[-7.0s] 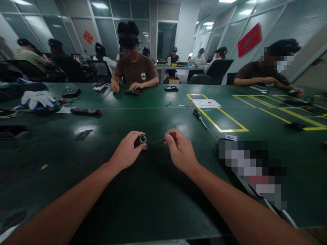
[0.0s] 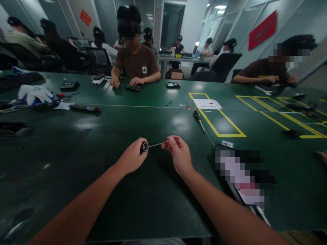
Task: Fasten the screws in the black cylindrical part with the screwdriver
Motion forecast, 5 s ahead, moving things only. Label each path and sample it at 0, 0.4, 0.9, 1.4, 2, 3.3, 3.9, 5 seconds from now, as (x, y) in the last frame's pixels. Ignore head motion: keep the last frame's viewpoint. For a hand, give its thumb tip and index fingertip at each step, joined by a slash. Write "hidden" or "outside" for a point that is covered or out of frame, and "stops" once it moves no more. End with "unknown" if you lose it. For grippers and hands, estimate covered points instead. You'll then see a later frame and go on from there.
right hand: (169, 137)/(167, 139) (165, 140)/(165, 139) (164, 141)/(164, 141) (165, 143)/(163, 142) (168, 140)/(164, 140) (167, 139)/(164, 140) (167, 140)/(162, 144) (165, 141)/(163, 140)

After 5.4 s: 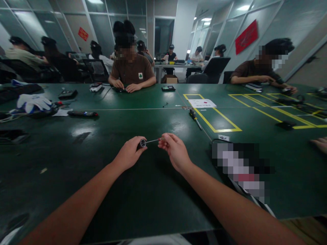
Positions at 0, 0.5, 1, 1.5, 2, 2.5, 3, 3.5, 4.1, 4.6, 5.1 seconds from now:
right hand: (164, 134)/(162, 135) (169, 131)/(166, 136) (164, 134)/(161, 137) (164, 136)/(161, 137) (163, 137)/(160, 137) (162, 138)/(158, 139) (161, 139)/(157, 140) (158, 142)/(156, 142) (160, 140)/(158, 139) (162, 138)/(159, 138) (164, 135)/(160, 138)

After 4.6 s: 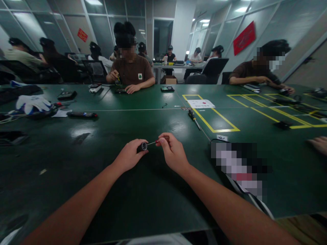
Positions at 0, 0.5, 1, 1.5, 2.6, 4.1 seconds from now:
black cylindrical part with silver rim: (142, 147) (141, 147) (142, 148) (142, 148) (143, 148) (156, 150)
small red-handled screwdriver: (158, 141) (158, 140) (159, 140) (161, 140) (160, 142) (167, 135)
left hand: (146, 150)/(149, 144) (146, 150)/(148, 145) (146, 151)/(148, 146) (145, 151)/(148, 145) (146, 152)/(149, 146) (159, 154)/(159, 148)
right hand: (161, 138)/(158, 139) (162, 135)/(158, 139) (165, 133)/(161, 137) (167, 132)/(163, 136) (161, 138)/(159, 140) (171, 131)/(168, 133)

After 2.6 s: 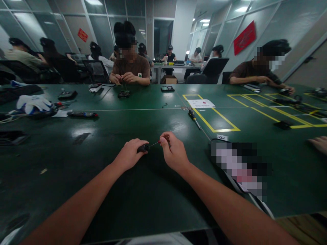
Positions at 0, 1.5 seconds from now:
black cylindrical part with silver rim: (144, 148) (156, 149)
small red-handled screwdriver: (160, 141) (167, 134)
left hand: (146, 151)/(149, 145) (159, 153)/(159, 147)
right hand: (162, 137)/(159, 139) (171, 131)/(169, 132)

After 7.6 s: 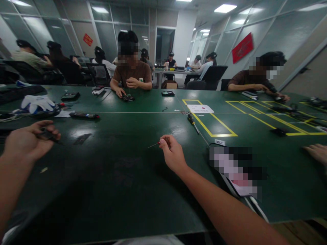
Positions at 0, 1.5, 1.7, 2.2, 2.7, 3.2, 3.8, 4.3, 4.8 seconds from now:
black cylindrical part with silver rim: (47, 135) (142, 149) (141, 147) (142, 147) (142, 149) (141, 147) stops
left hand: (50, 129)/(51, 126) (144, 152)/(148, 142) stops
right hand: (161, 140)/(160, 141) (161, 141)/(159, 140) (163, 140)/(161, 139) (162, 141)/(160, 140) (161, 142)/(159, 141) (162, 143)/(159, 140) (160, 143)/(158, 141) (157, 146)/(155, 144) (158, 145)/(156, 143)

